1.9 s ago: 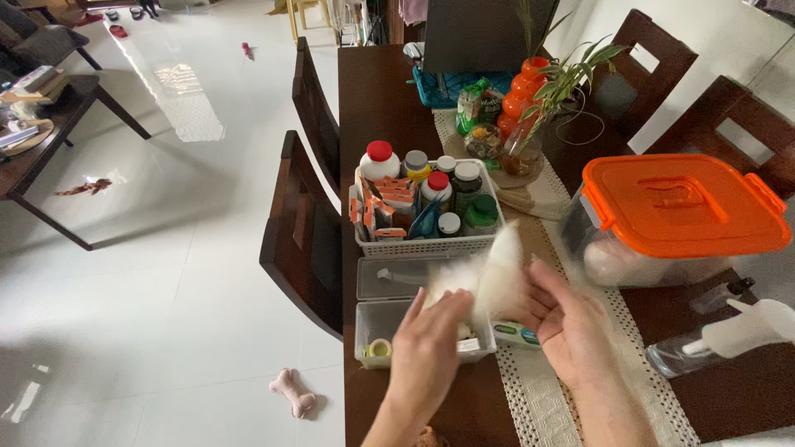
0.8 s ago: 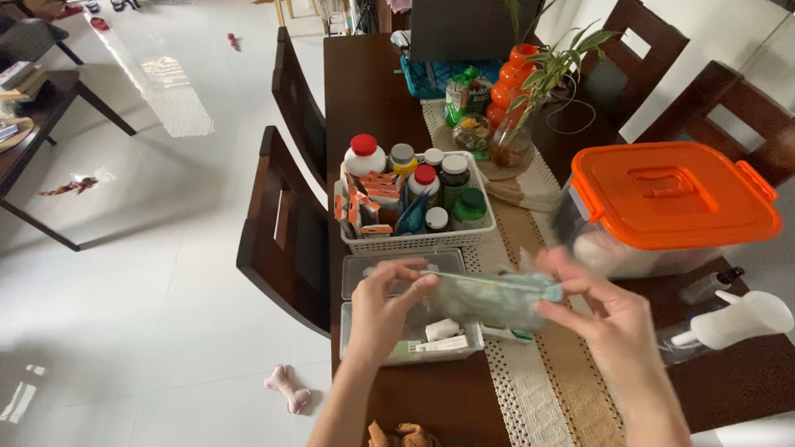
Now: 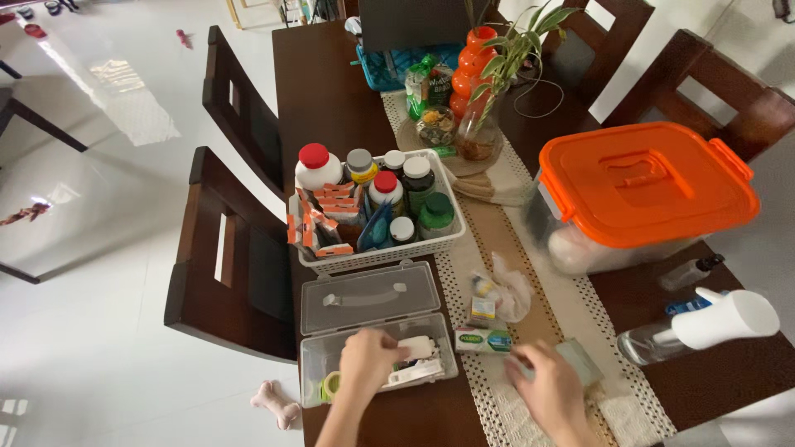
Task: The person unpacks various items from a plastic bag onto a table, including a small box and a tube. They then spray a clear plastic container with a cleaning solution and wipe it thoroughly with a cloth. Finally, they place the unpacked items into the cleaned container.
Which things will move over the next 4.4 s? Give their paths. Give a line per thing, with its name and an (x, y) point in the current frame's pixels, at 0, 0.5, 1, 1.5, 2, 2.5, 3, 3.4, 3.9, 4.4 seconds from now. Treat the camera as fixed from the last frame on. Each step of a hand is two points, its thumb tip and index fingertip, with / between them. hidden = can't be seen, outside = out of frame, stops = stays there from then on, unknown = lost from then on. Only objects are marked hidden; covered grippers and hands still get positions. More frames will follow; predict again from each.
pale green soft packet: (575, 364) (574, 381) stops
folded white tissue: (415, 348) (422, 347) (437, 333) (452, 347) (427, 363) (433, 350) (425, 353) (416, 349) (423, 343) (424, 355)
left hand: (411, 351)/(397, 352) (398, 363)/(404, 349) (418, 339)/(423, 324) (422, 374)/(420, 329) (395, 343)/(408, 356) (376, 335)/(398, 340) (366, 333)/(384, 338) (361, 316)/(378, 323) (368, 322)/(365, 323) (419, 372)/(418, 366)
right hand: (506, 364)/(513, 355) (434, 348)/(426, 327) (454, 337)/(455, 328) (474, 349)/(482, 326) (464, 373)/(450, 366) (478, 370)/(465, 372) (452, 388)/(438, 356) (453, 400)/(454, 394) (461, 376)/(445, 353) (449, 392)/(440, 352)

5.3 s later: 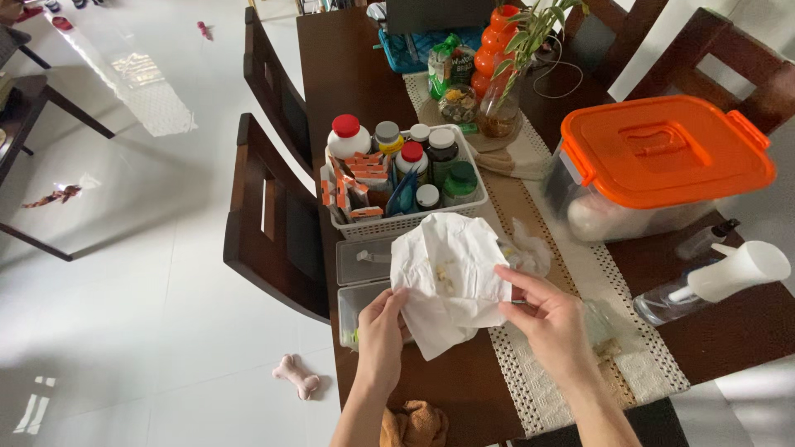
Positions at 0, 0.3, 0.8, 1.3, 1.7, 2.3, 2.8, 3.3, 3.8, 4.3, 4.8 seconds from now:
folded white tissue: (450, 281) (452, 283) (466, 296) (454, 290) (473, 304) (487, 290) (496, 297) (500, 303) (479, 287) (467, 288) (447, 300)
left hand: (400, 289)/(418, 290) (396, 289)/(423, 285) (460, 307)/(452, 274) (441, 304)/(439, 268) (459, 302)/(423, 250) (476, 292)/(468, 286) (483, 292)/(482, 257) (489, 303)/(482, 258) (484, 302)/(474, 267) (453, 308)/(457, 282) (434, 301)/(439, 273)
right hand: (502, 309)/(498, 274) (499, 306)/(495, 268) (486, 308)/(481, 278) (479, 327)/(476, 282) (478, 306)/(483, 269) (497, 302)/(487, 277) (499, 326)/(499, 281) (534, 336)/(517, 288) (481, 319)/(501, 300) (472, 322)/(468, 315) (454, 315)/(458, 290)

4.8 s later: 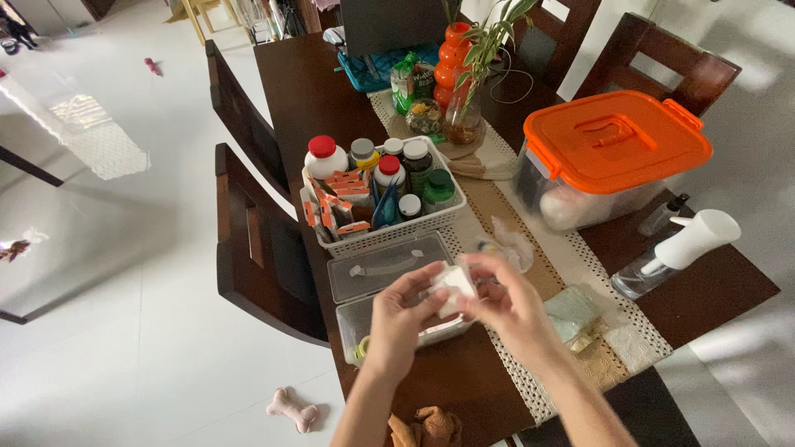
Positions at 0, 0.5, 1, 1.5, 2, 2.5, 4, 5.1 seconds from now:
folded white tissue: (453, 289) (490, 258) (544, 257) (542, 276) hidden hidden hidden hidden
blue and white pulse oximeter: hidden (449, 298) (449, 298) (445, 300) (448, 251) (482, 205) (512, 214) (489, 204)
left hand: (442, 291)/(442, 266) (461, 233)/(489, 247) (519, 246)/(504, 226) (424, 315)/(424, 317) (432, 283)/(427, 255) (493, 231)/(464, 203) (484, 230)/(497, 219) (470, 217)/(463, 199)
right hand: (462, 302)/(461, 279) (498, 268)/(487, 264) (544, 269)/(538, 265) (543, 267)/(547, 253) (484, 253)/(475, 237) (498, 236)/(498, 202) (513, 238)/(506, 206) (507, 225)/(502, 219)

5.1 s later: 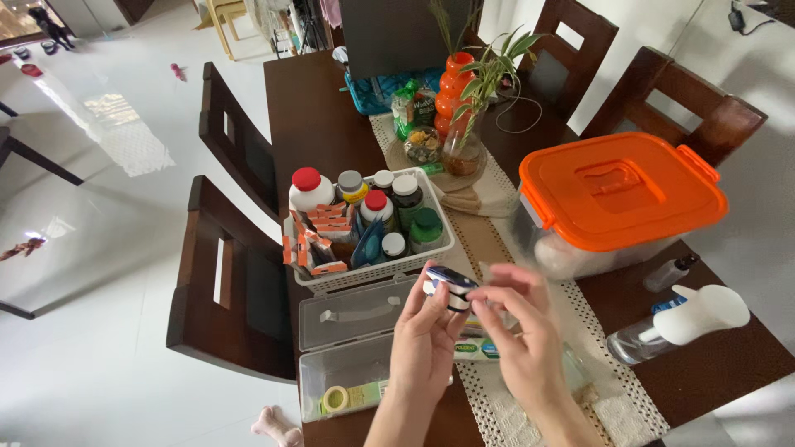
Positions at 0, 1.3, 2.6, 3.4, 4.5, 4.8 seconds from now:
blue and white pulse oximeter: (450, 288) (467, 270) (542, 287) (541, 324) stops
small white and blue box: (418, 380) (418, 380) (415, 379) (410, 311) (477, 324) (508, 305)
left hand: (438, 289)/(437, 262) (388, 272)/(397, 269) (418, 367)/(418, 357) (400, 311)/(415, 301) (447, 288)/(466, 331) (399, 329)/(408, 323)
right hand: (475, 306)/(472, 297) (514, 282)/(475, 274) (534, 295)/(547, 286) (433, 313)/(424, 296) (513, 330)/(500, 295) (532, 324)/(537, 309)

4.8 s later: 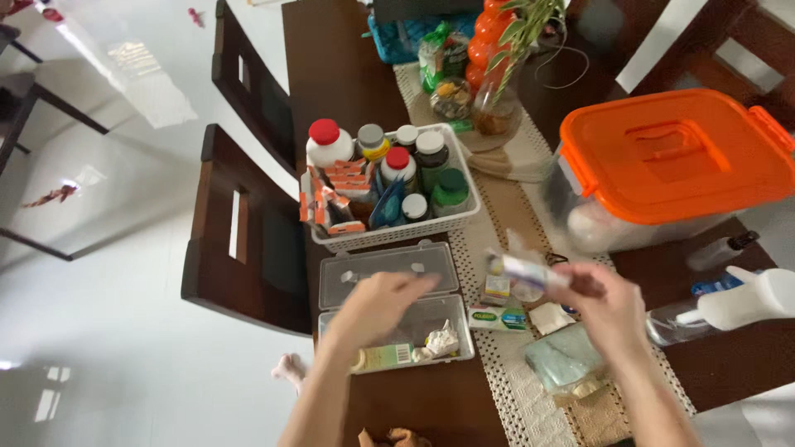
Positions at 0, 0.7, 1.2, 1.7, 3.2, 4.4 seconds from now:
small white and blue box: (532, 274) (533, 302) (534, 333) stops
small roll of tape: (358, 360) (390, 329) (506, 285) (547, 317) stops
green and yellow slim box: (385, 356) (385, 356) (385, 356) (390, 359) (411, 308) (511, 361)
crumpled white tissue: (442, 340) (442, 340) (442, 340) (442, 340) (529, 347) hidden
left hand: (415, 293)/(425, 287) (390, 331)/(385, 335) (481, 273)/(505, 287) (371, 351)/(372, 350) (413, 317)/(415, 291) (470, 346)/(472, 343)
right hand: (557, 295)/(563, 280) (495, 301)/(490, 286) (521, 298)/(511, 289) (540, 332)/(545, 324) (518, 339)/(512, 336) (540, 358)/(538, 355)

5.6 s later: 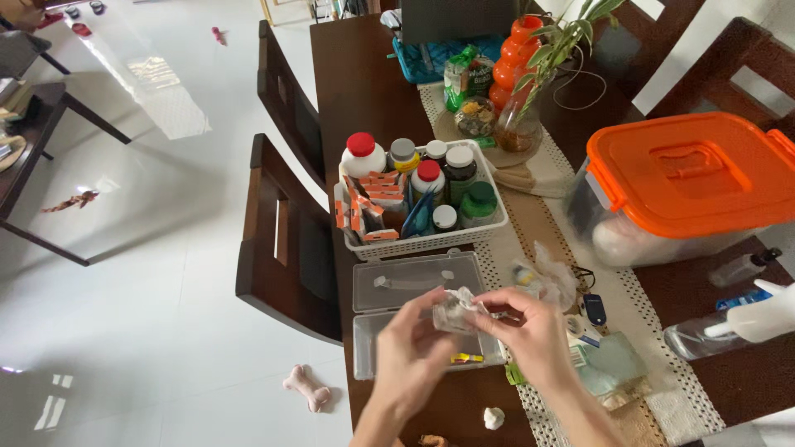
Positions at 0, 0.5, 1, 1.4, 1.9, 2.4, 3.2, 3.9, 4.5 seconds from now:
crumpled white tissue: (457, 310) (473, 296) (469, 296) (465, 313) (467, 316) (472, 310) (465, 317) (468, 308) (463, 315)
left hand: (455, 338)/(443, 295) (425, 296)/(437, 296) (418, 289)/(426, 288) (407, 293)/(425, 282) (423, 284)/(453, 274) (436, 310)/(459, 299) (413, 310)/(445, 300) (419, 309)/(448, 306) (397, 303)/(432, 293)
right hand: (473, 317)/(473, 302) (517, 284)/(505, 291) (518, 297)/(514, 276) (504, 328)/(500, 307) (479, 323)/(483, 310) (517, 291)/(502, 298) (499, 295)/(503, 283) (496, 303)/(498, 281) (521, 302)/(513, 269)

